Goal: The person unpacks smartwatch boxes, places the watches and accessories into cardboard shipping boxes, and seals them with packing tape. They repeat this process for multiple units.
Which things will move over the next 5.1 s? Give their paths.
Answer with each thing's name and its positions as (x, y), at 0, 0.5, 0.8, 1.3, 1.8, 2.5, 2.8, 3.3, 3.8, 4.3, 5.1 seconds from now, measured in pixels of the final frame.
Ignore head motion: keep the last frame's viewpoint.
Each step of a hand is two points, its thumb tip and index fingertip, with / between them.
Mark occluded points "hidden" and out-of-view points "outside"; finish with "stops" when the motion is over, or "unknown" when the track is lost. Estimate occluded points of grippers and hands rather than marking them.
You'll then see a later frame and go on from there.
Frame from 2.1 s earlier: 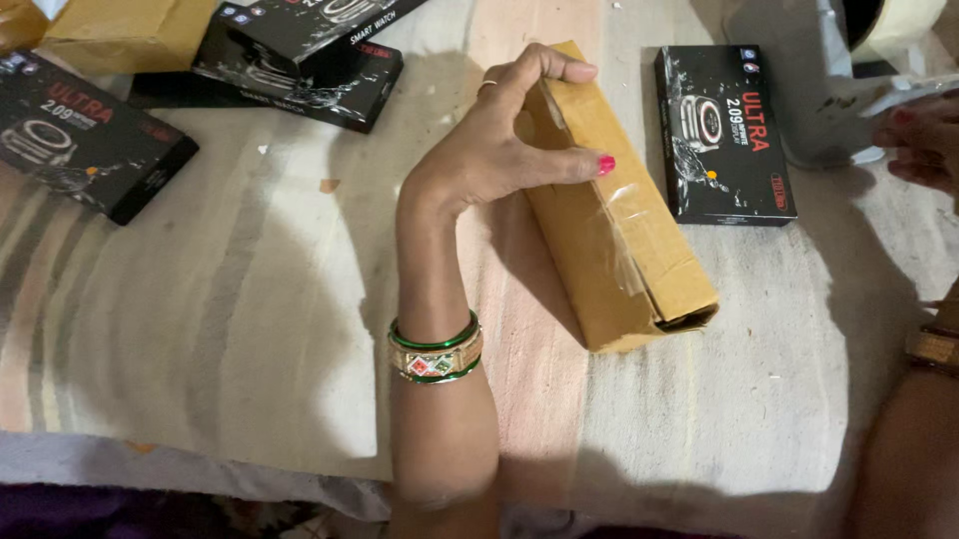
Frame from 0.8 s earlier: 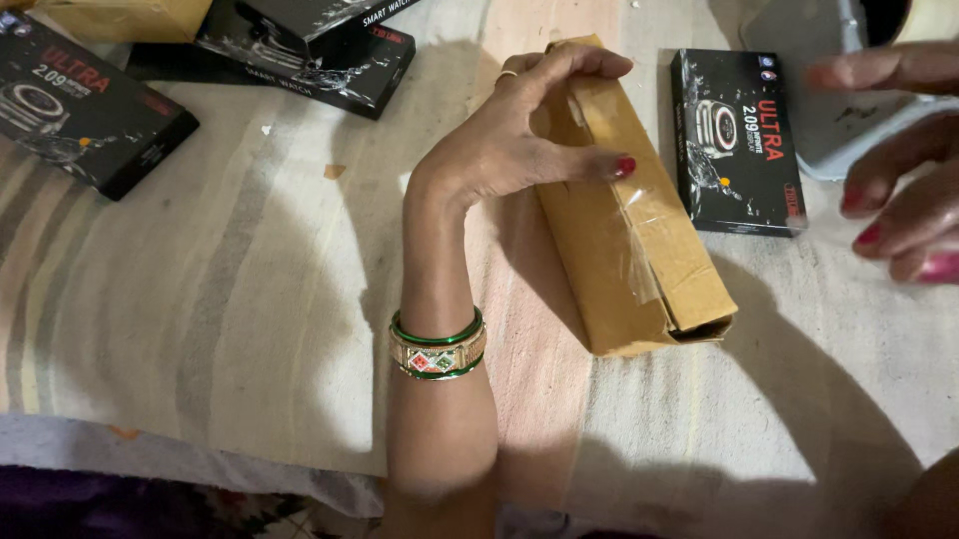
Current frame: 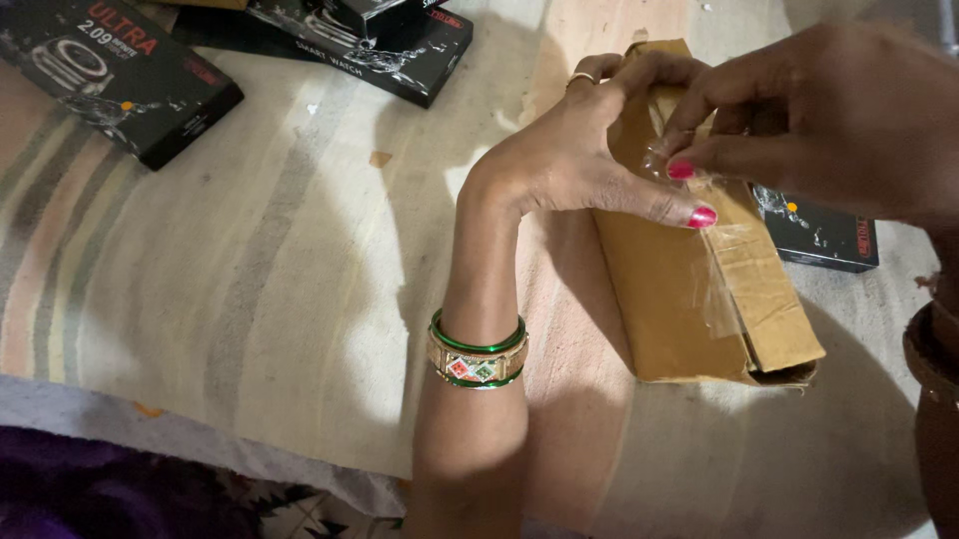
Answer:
brown cardboard shipping box: (701, 232) (705, 228) (707, 222) (700, 214) (700, 216) (690, 213) (690, 213) (664, 212) (623, 202) (617, 106) (654, 119)
strip of clear tape: (662, 154) (654, 149) (657, 139) (661, 121) (663, 132) (656, 130) (652, 131) (635, 132) hidden hidden hidden
left hand: (688, 226)/(693, 71) (681, 224)/(699, 85) (678, 196)/(704, 78) (660, 194)/(694, 75) (651, 199)/(696, 72) (641, 205)/(691, 75) (673, 136)/(693, 71) (639, 59)/(665, 25) (675, 62)/outside outside (622, 12)/outside
right hand: (694, 157)/(693, 131) (694, 158)/outside (703, 136)/(722, 27) (698, 119)/(713, 30) (705, 132)/(694, 49) (694, 164)/(670, 85) (687, 161)/(665, 79) (699, 130)/(671, 99) (727, 254)/(702, 90) (736, 154)/(696, 113) (753, 183)/(760, 71)

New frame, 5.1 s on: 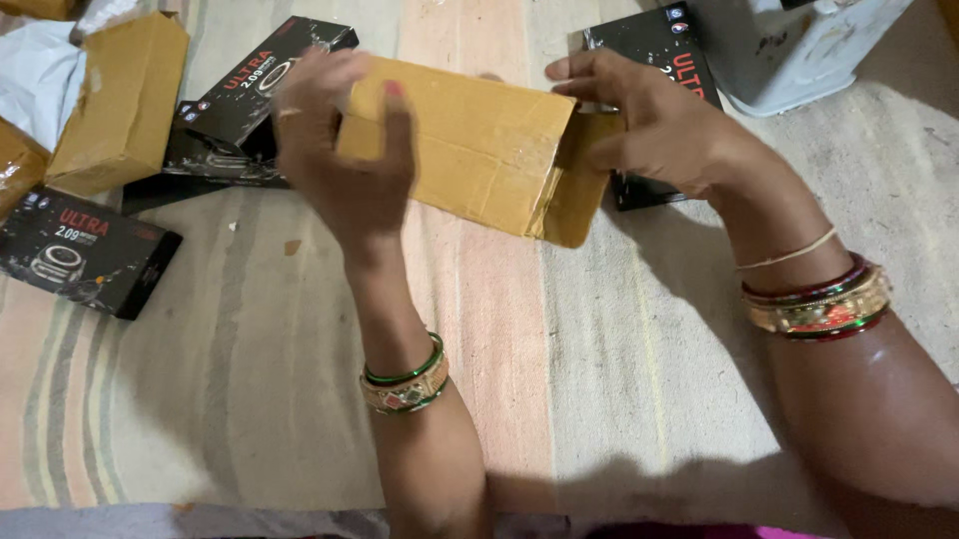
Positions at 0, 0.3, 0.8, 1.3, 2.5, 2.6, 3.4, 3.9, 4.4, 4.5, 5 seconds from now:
brown cardboard shipping box: (468, 150) (453, 131) (465, 130) (482, 216) (479, 218) (478, 217) (477, 192) (468, 190) (484, 194) (490, 192) (492, 197)
black Ultra smartwatch box: (653, 102) (653, 102) (658, 91) (689, 9) (712, 65) (708, 66) (580, 70) (551, 130) (562, 137) (574, 131) (571, 151)
left hand: (390, 88)/(365, 68) (556, 167)/(540, 77) (548, 131)/(508, 79) (419, 102)/(492, 94) (599, 183)/(558, 117) (601, 187)/(557, 119) (552, 199)/(493, 24) (549, 210)/(504, 37) (563, 221)/(531, 45) (565, 221)/(534, 41) (572, 228)/(550, 42)
right hand: (584, 163)/(550, 68) (645, 65)/(673, 14) (661, 67)/(675, 64) outside outside outside (656, 45)/(653, 24) (576, 129)/(585, 130) (572, 125)/(577, 139) (588, 111)/(586, 118) (584, 146)/(571, 158)

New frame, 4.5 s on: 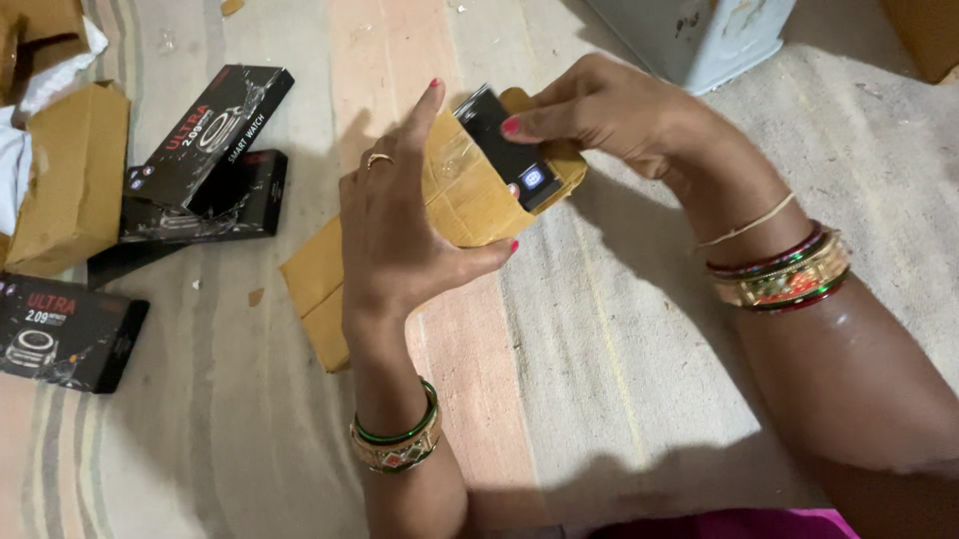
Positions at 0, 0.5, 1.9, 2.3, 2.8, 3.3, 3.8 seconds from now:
brown cardboard shipping box: (420, 232) (426, 233) (419, 247) (455, 198) (492, 222) (554, 67) (557, 40)
black Ultra smartwatch box: (499, 153) (500, 173) hidden hidden hidden hidden hidden
left hand: (506, 243)/(427, 84) (514, 249)/(441, 84) (515, 260)/(458, 111) (545, 203)/(418, 42) (561, 230)/(539, 120) outside outside
right hand: (507, 133)/(513, 136) (510, 168)/(505, 177) (496, 187)/(522, 180) (541, 65)/(523, 43) (589, 109)/(600, 104) outside outside

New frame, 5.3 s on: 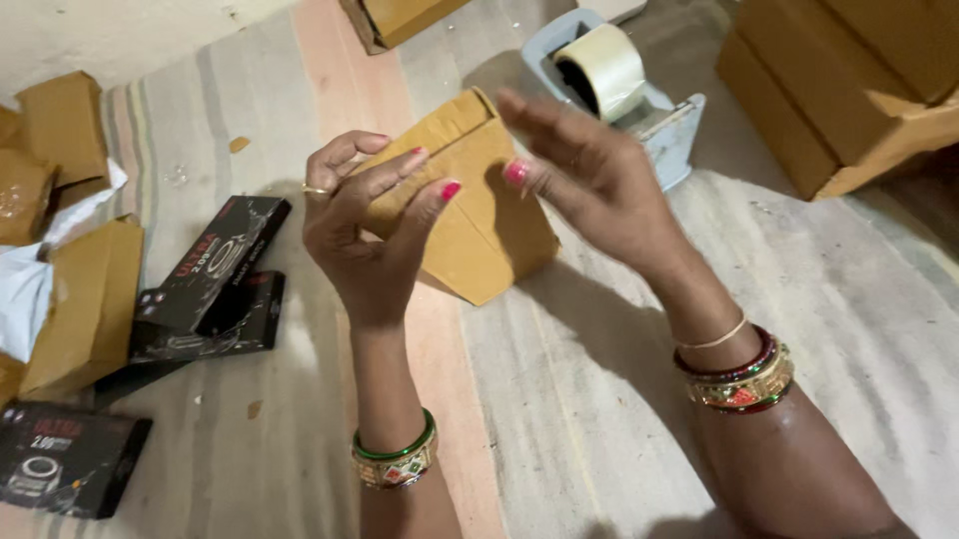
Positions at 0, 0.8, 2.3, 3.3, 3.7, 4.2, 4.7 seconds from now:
brown cardboard shipping box: (468, 198) (465, 200) (501, 204) (472, 218) (477, 221) (481, 214) (402, 180)
strip of clear tape: hidden (667, 93) (623, 209) (473, 182) (487, 195) (497, 180) hidden
left hand: (447, 187)/(411, 161) (462, 183)/(393, 136) (509, 215)/(454, 160) (473, 218)/(428, 163) (479, 224)/(438, 177) (496, 212)/(464, 183) (318, 199)/(274, 150)
right hand: (526, 162)/(520, 89) (692, 78)/(705, 89) (634, 184)/(642, 170) (489, 204)/(494, 186) (502, 209)/(495, 170) (516, 203)/(513, 152) (489, 229)/(491, 175)

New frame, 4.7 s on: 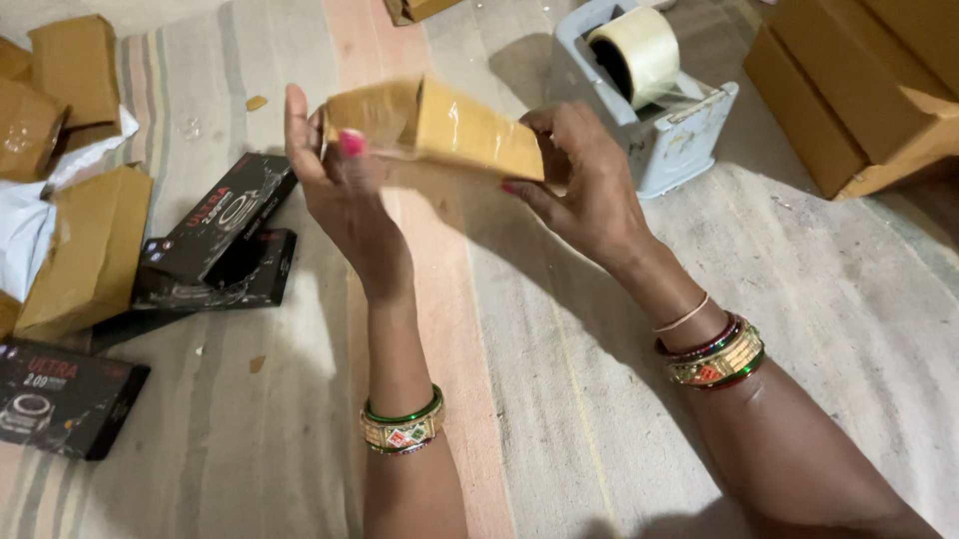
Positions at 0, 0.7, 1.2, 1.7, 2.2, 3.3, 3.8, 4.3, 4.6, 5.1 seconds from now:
brown cardboard shipping box: (435, 135) (472, 225) (476, 230) (487, 215) (471, 220) (454, 230) outside hidden hidden hidden
left hand: (355, 140)/(310, 91) (401, 181)/(379, 187) (403, 189)/(394, 197) (362, 180)/(376, 182) (386, 207)/(387, 250) (378, 208)/(358, 197) (333, 200)/(348, 199) (357, 212)/(354, 208) (371, 208)/(370, 203) (246, 239)/(228, 244)
right hand: (513, 195)/(520, 142) (522, 198)/(549, 138) (521, 203)/(549, 138) (413, 304)/(402, 243) (526, 170)/(546, 123) (515, 298)/(468, 184) (797, 135)/outside outside outside (436, 206)/(436, 195)

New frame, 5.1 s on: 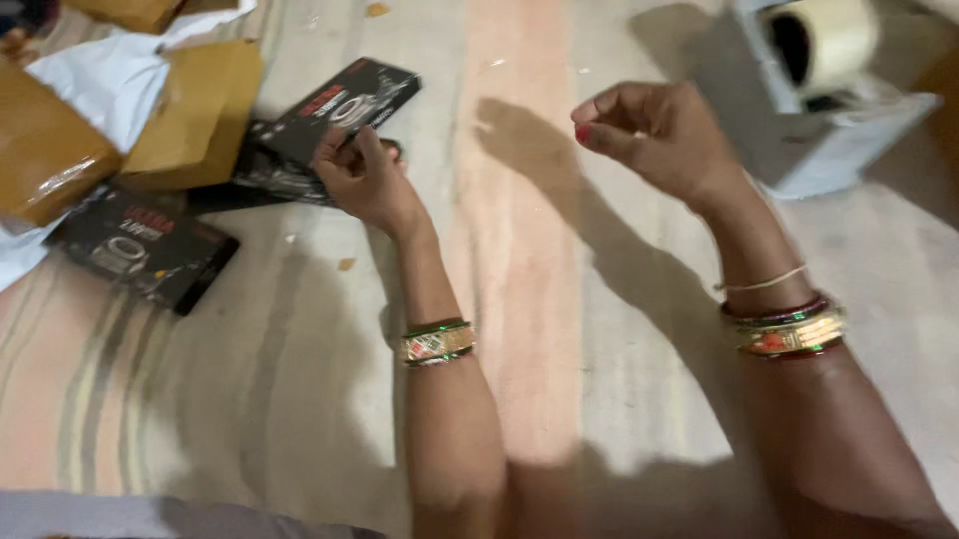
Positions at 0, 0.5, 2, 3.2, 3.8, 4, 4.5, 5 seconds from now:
black Ultra smartwatch box: (339, 114) (335, 117) (561, 100) (605, 70) (637, 86) (644, 80) stops
white plastic watch tray: hidden hidden hidden (521, 118) (511, 108) (418, 108) (477, 120) (489, 127)
black watch strap: hidden hidden hidden (501, 111) (586, 159) (586, 159) (581, 152) (624, 104)
smartwatch body: hidden hidden hidden (558, 149) (560, 176) (560, 176) (560, 176) hidden
white charging cable: hidden hidden hidden (547, 117) (572, 152) stops
white paper leaflet: hidden hidden hidden (570, 63) (591, 70) stops
left hand: (364, 129)/(343, 132) (316, 142)/(272, 165) (537, 116)/(535, 92) (482, 99)/(512, 93) (538, 131)/(476, 86) (428, 120)/(447, 89) (468, 133)/(498, 86) (476, 127)/(502, 96)
right hand: (581, 133)/(578, 123) (552, 173)/(555, 160) (576, 131)/(571, 99) (623, 65)/(596, 56) (622, 101)/(652, 53) (602, 135)/(604, 131) (570, 191)/(593, 133) (618, 133)/(643, 119)

